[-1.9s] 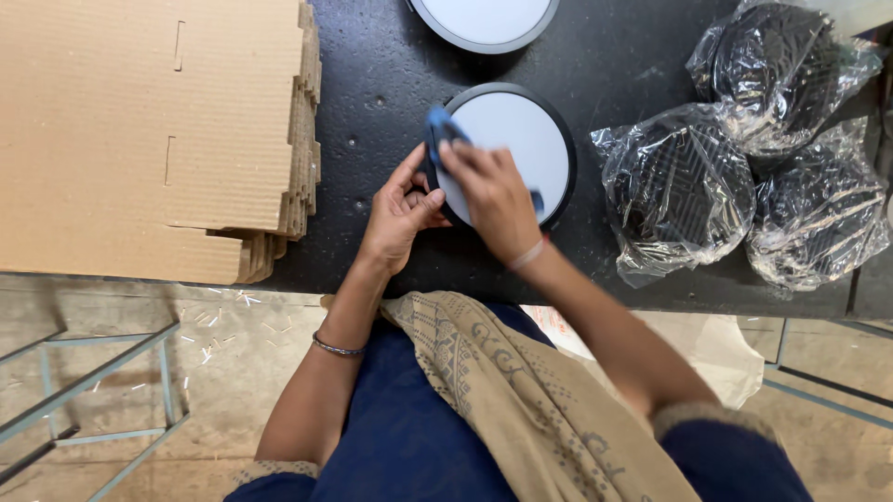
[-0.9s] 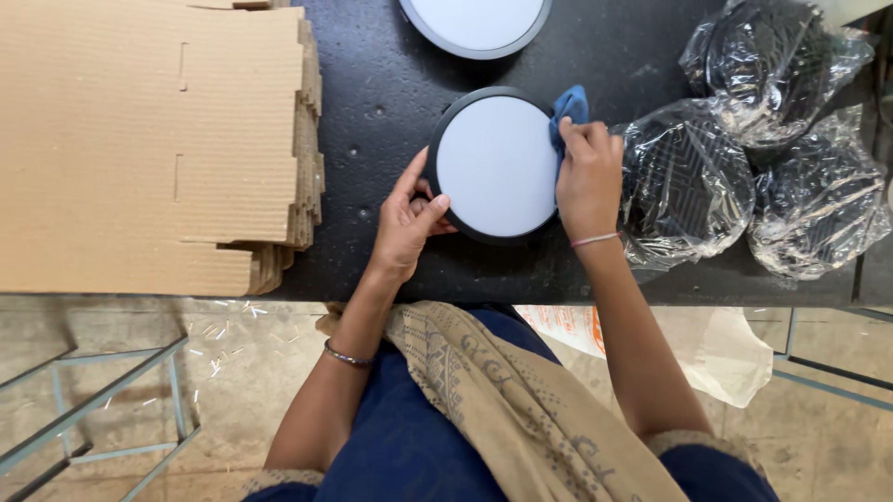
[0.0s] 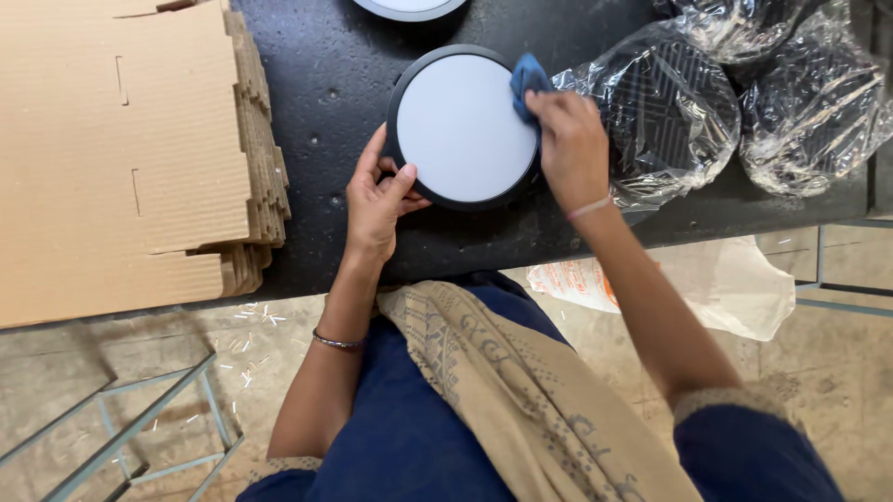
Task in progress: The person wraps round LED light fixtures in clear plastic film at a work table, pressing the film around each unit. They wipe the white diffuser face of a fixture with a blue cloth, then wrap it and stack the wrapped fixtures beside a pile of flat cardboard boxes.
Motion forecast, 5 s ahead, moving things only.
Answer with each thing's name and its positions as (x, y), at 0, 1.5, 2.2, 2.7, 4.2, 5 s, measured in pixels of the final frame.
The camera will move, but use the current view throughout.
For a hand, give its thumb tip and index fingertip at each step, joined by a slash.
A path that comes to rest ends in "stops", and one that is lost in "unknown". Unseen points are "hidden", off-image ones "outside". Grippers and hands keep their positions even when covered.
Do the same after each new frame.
blue cloth: (529, 85) (533, 136) (549, 127) (612, 172) (524, 142) (527, 147)
right hand: (540, 126)/(527, 107) (540, 166)/(529, 153) (548, 144)/(541, 135) (602, 163)/(589, 143) (555, 142)/(538, 132) (546, 164)/(539, 145)

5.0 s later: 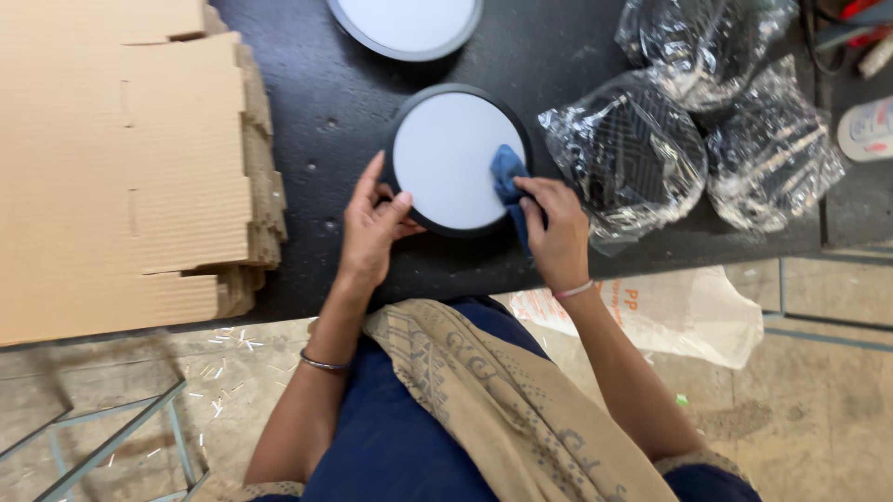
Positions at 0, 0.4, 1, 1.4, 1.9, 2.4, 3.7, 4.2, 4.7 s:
round LED light fixture with black rim: (458, 160) (460, 168) (455, 163) (461, 126) (473, 122) stops
blue cloth: (511, 179) (410, 95) (528, 239) (506, 261) (824, 88) stops
left hand: (408, 196)/(383, 154) (400, 186)/(387, 151) (398, 192)/(378, 154) (395, 163)/(368, 128) (424, 268)/(397, 249) (487, 275)/(466, 256) (557, 304)/(557, 287) unknown
right hand: (532, 196)/(525, 179) (443, 122)/(418, 103) (553, 266)/(538, 242) (544, 289)/(539, 272) (870, 151)/(874, 128) unknown

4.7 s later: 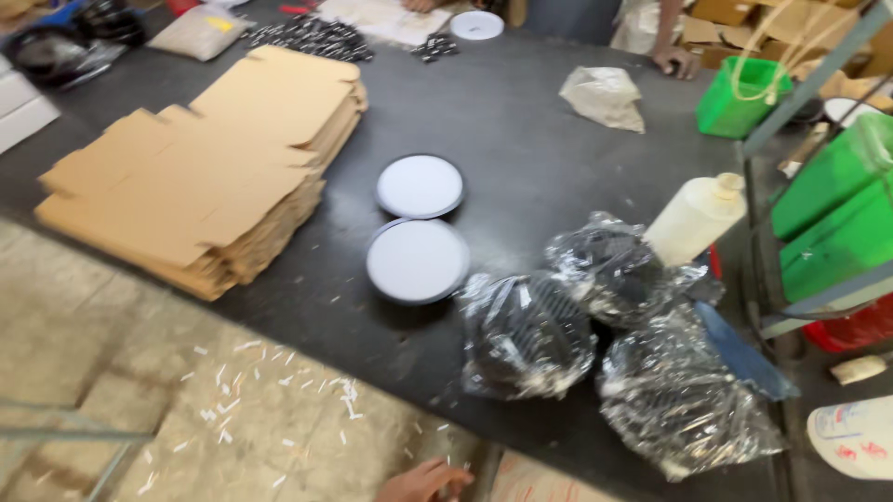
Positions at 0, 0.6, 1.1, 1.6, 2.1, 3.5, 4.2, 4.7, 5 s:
round LED light fixture with black rim: (417, 261) (417, 261) (417, 261) (417, 261) (417, 261) (417, 261) (419, 261) (416, 256) (481, 252)
clear plastic bag: hidden outside outside outside (260, 499) (343, 324) (318, 310) (312, 314) (321, 304)
left hand: (461, 488)/(473, 468) outside outside outside (179, 426)/(185, 395) (337, 284)/(322, 253) (373, 351)/(376, 307) (356, 339)/(369, 310) (376, 292)/(383, 278)
right hand: (642, 492)/(634, 474) outside outside (287, 428)/(328, 394) (201, 479)/(300, 382) (375, 398)/(391, 314) (446, 312)/(438, 284) (437, 279)/(433, 272) (533, 240)/(529, 233)

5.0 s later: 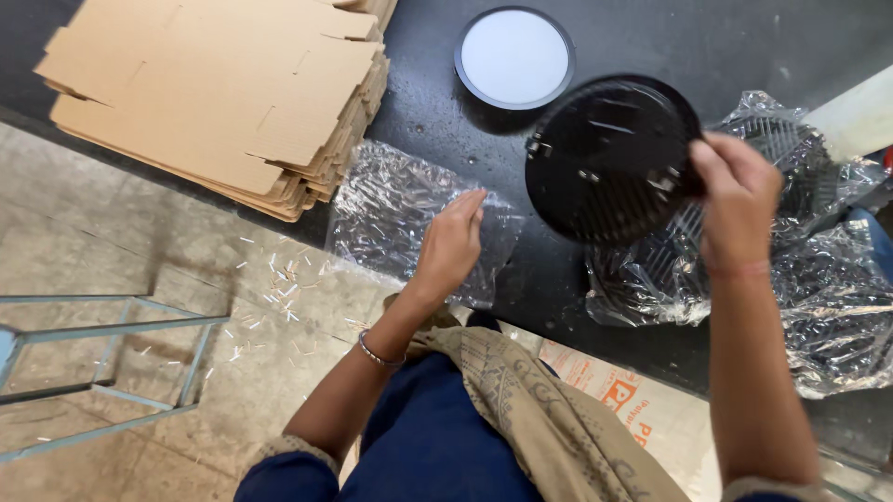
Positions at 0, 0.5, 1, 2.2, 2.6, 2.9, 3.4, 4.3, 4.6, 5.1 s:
round LED light fixture with black rim: (614, 159) (566, 284) (546, 278) (506, 220) (481, 197) (488, 193) (480, 192) (490, 200) (485, 230) (477, 237)
clear plastic bag: (416, 223) (451, 199) (511, 186) (495, 190) (478, 190) (477, 206) (480, 209) (514, 166) (504, 192) (483, 203)
left hand: (478, 208)/(483, 189) (546, 211)/(549, 201) (570, 237)/(563, 235) (465, 292)/(459, 288) (441, 286)/(433, 277) (429, 308)/(428, 290) (478, 264)/(504, 244) (469, 115)/(476, 118) (464, 138)/(474, 144) (454, 114)/(469, 109)
right hand: (700, 146)/(690, 135) (642, 301)/(633, 288) (604, 315)/(596, 299) (543, 268)/(540, 250) (514, 248)/(517, 233) (521, 244)/(530, 226) (519, 244)/(521, 226) (669, 106)/(683, 100) (539, 189)/(523, 181) (514, 193)/(493, 178)

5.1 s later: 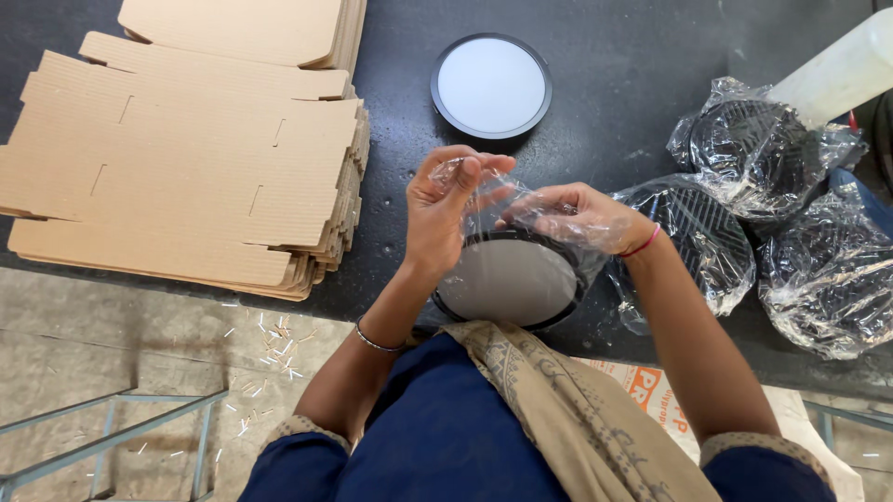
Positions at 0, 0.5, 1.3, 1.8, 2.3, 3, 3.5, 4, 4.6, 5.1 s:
round LED light fixture with black rim: (508, 276) (511, 282) (511, 285) (523, 281) (519, 288) (512, 288) (512, 291) (521, 248) (623, 119) (621, 123)
clear plastic bag: (511, 244) (507, 248) (518, 261) (530, 269) (526, 275) (518, 278) (514, 282) (527, 241) (617, 121) (615, 123)
left hand: (471, 165)/(482, 156) (492, 166)/(497, 154) (510, 209)/(520, 195) (559, 336)/(543, 230) (548, 233)/(525, 231) (500, 248)/(523, 236) (508, 250)/(509, 231) (462, 210)/(452, 165) (431, 227)/(422, 201) (466, 124)/(432, 111)
right hand: (537, 226)/(508, 212) (533, 241)/(521, 234) (527, 243)/(516, 220) (532, 242)/(520, 212) (535, 239)/(518, 210) (537, 238)/(523, 220) (527, 244)/(517, 226) (560, 198)/(569, 187) (684, 58)/(689, 59) (678, 244)/(666, 239)

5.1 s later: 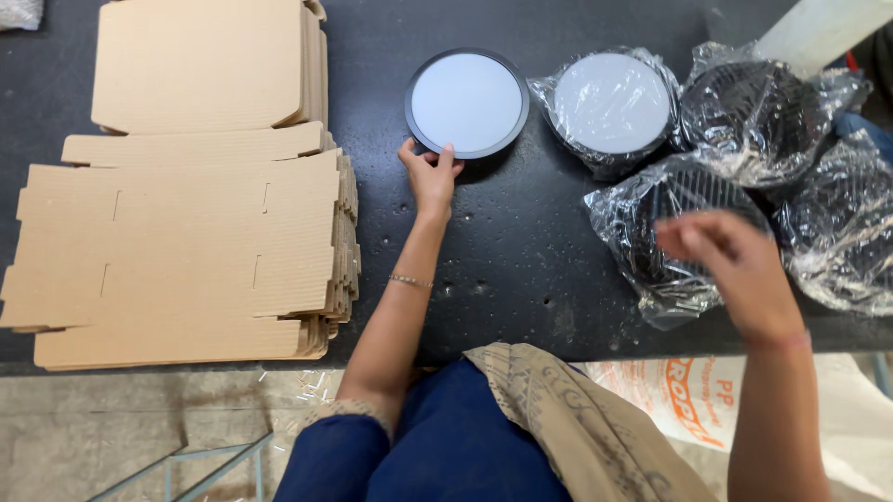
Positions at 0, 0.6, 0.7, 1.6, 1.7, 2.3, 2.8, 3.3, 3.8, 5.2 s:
round LED light fixture with black rim: (466, 103) (458, 209) (449, 224) (493, 236) stops
left hand: (450, 143)/(414, 136) (400, 218)/(399, 190) (386, 217)/(379, 191) (673, 430)/(669, 391) (655, 427)/(649, 388) (695, 432)/(686, 383) (701, 407)/(700, 371) (718, 405)/(726, 374) outside/(591, 469) outside/(569, 484)
right hand: (688, 234)/(675, 229) (686, 405)/(677, 395) (718, 410)/(717, 401) (675, 452)/(662, 450) (669, 433)/(658, 429) (647, 358)/(640, 355) (668, 318)/(660, 316) (786, 361)/(768, 357) outside outside

